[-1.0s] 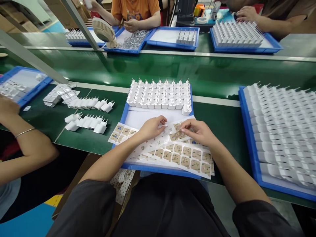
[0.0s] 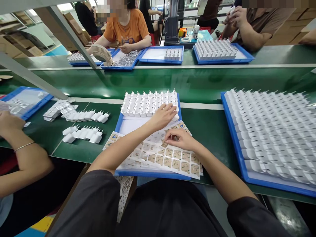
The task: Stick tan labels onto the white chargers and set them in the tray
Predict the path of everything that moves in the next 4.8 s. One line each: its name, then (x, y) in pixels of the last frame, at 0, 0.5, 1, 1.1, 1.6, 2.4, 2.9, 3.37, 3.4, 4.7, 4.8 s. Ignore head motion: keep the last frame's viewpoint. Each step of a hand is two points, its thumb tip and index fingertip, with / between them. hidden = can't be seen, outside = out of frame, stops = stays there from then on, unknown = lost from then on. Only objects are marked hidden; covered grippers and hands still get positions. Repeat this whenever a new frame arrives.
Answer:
white USB charger: (175, 117) (159, 132) (160, 136) (160, 136) (159, 130) (162, 136) stops
tan label: (164, 144) (163, 141) (164, 141) (164, 141) (162, 141) (163, 136) stops
left hand: (171, 118)/(177, 114) (162, 137)/(161, 126) (164, 142)/(166, 129) (164, 143)/(165, 126) (162, 137)/(162, 124) (164, 143)/(165, 131) (164, 143)/(165, 131) (164, 142)/(165, 131) (164, 142)/(165, 131) (163, 142)/(164, 133) (163, 142)/(164, 135)
right hand: (165, 141)/(166, 142) (166, 140)/(166, 138) (166, 137)/(167, 136) (166, 137)/(167, 136) (164, 139)/(166, 138) (166, 132)/(168, 132) stops

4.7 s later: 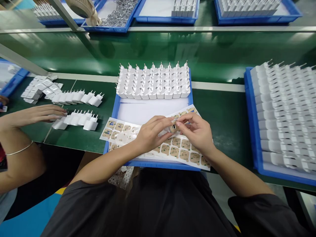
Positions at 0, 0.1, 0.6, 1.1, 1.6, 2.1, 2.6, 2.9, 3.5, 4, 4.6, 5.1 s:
white USB charger: (172, 127) (173, 127) (172, 126) (176, 128) (176, 130) (172, 126) (176, 130) (174, 129) (166, 121) (156, 118) (114, 94) (102, 100)
left hand: (172, 134)/(175, 124) (173, 133)/(175, 126) (173, 132)/(174, 122) (174, 133)/(176, 127) (175, 134)/(177, 128) (172, 133)/(168, 119) (176, 136)/(178, 129) (175, 135)/(174, 121) (169, 129)/(163, 111) (162, 121)/(157, 105) (125, 96)/(123, 80) (103, 104)/(100, 97)
right hand: (177, 123)/(177, 122) (178, 123)/(177, 122) (176, 124)/(176, 116) (171, 130)/(177, 123) (178, 125)/(178, 124) (175, 132)/(175, 119) (173, 129)/(178, 125) (178, 123)/(177, 122) (165, 161)/(160, 162) (120, 180)/(120, 181) (120, 171)/(120, 169) (136, 165)/(135, 163)

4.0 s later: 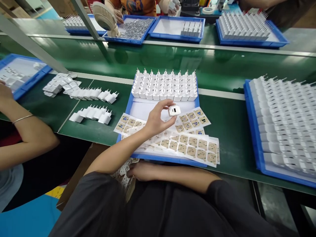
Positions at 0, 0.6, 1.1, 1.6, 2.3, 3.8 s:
white USB charger: (174, 111) (142, 89) (119, 97) (104, 95) (116, 99) (116, 99)
partly used label sheet: (173, 130) (173, 130) (173, 130) (173, 130) (167, 129) (161, 129)
left hand: (175, 117)/(173, 102) (144, 94)/(144, 80) (117, 101)/(116, 95) (131, 98)/(127, 96) (174, 124)/(175, 118) (176, 121)/(174, 122)
right hand: (127, 174)/(127, 175) (126, 167)/(126, 165) (140, 163)/(139, 162) unknown

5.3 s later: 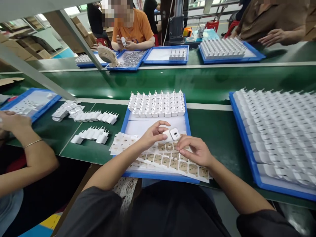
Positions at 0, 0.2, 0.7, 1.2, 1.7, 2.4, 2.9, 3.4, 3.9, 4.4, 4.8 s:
white USB charger: (172, 135) (176, 137) (173, 140) (174, 139) (175, 140) (174, 140) (174, 140) (174, 140) (175, 140) (174, 139) (176, 143)
tan label: (176, 147) (177, 154) (179, 160) (177, 140) (177, 140) (176, 139) (176, 140) (176, 140) (177, 141) (174, 139) (177, 144)
left hand: (167, 136)/(169, 127) (171, 135)/(177, 134) (177, 151)/(181, 130) (175, 145)/(176, 133) (177, 146)/(178, 134) (177, 146)/(178, 134) (175, 145)/(177, 134) (174, 145)/(178, 135) (174, 144)/(178, 135) (175, 144)/(175, 135) (176, 145)/(178, 140)
right hand: (180, 150)/(178, 151) (180, 150)/(178, 151) (180, 155)/(179, 155) (181, 138)/(181, 136) (181, 138)/(181, 136) (181, 137)/(180, 136) (180, 136)/(180, 136) (179, 137)/(180, 136) (179, 137)/(179, 137) (176, 143)/(176, 134) (176, 142)/(180, 139)

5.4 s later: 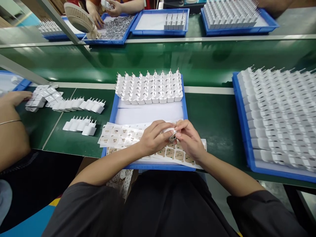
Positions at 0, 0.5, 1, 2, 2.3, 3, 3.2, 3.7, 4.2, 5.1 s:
white USB charger: (172, 135) (170, 131) (172, 135) (136, 108) (121, 100) (47, 126) (36, 125) stops
tan label: (173, 137) (170, 131) (173, 135) hidden hidden hidden hidden hidden hidden hidden
partly used label sheet: (140, 135) (140, 135) (140, 135) (140, 135) (140, 135) (140, 135) (140, 135) (140, 135) (140, 135) (139, 142)
left hand: (172, 136)/(174, 134) (171, 134)/(170, 126) (172, 135)/(174, 130) (148, 107)/(146, 97) (139, 98)/(132, 89) (57, 118)/(51, 120) (82, 122)/(71, 115) (84, 124)/(80, 117) (124, 120)/(127, 113) (157, 125)/(158, 126)
right hand: (176, 133)/(177, 131) (173, 135)/(173, 125) (177, 129)/(176, 129) unknown

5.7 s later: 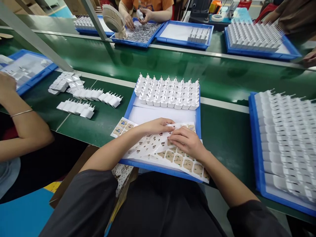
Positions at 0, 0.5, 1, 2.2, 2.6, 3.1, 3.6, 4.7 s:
white USB charger: (143, 99) (143, 99) (143, 99) (184, 129) (176, 136) (181, 125) (182, 125) (185, 132)
tan label: hidden (175, 141) (176, 141) (190, 146) (188, 153) (189, 151) (188, 144) (187, 132)
partly used label sheet: (157, 142) (156, 130) stops
left hand: (177, 130)/(176, 132) (168, 118)/(167, 112) (143, 103)/(145, 94) (184, 139)/(188, 124) (186, 150)/(190, 120) (181, 134)/(183, 119) (179, 132)/(184, 119) (183, 136)/(188, 125)
right hand: (172, 140)/(169, 141) (179, 140)/(178, 141) (179, 136)/(179, 137) (191, 144)/(193, 142) (190, 150)/(191, 147) (190, 145)/(191, 142) (190, 140)/(192, 140) (192, 128)/(193, 128)

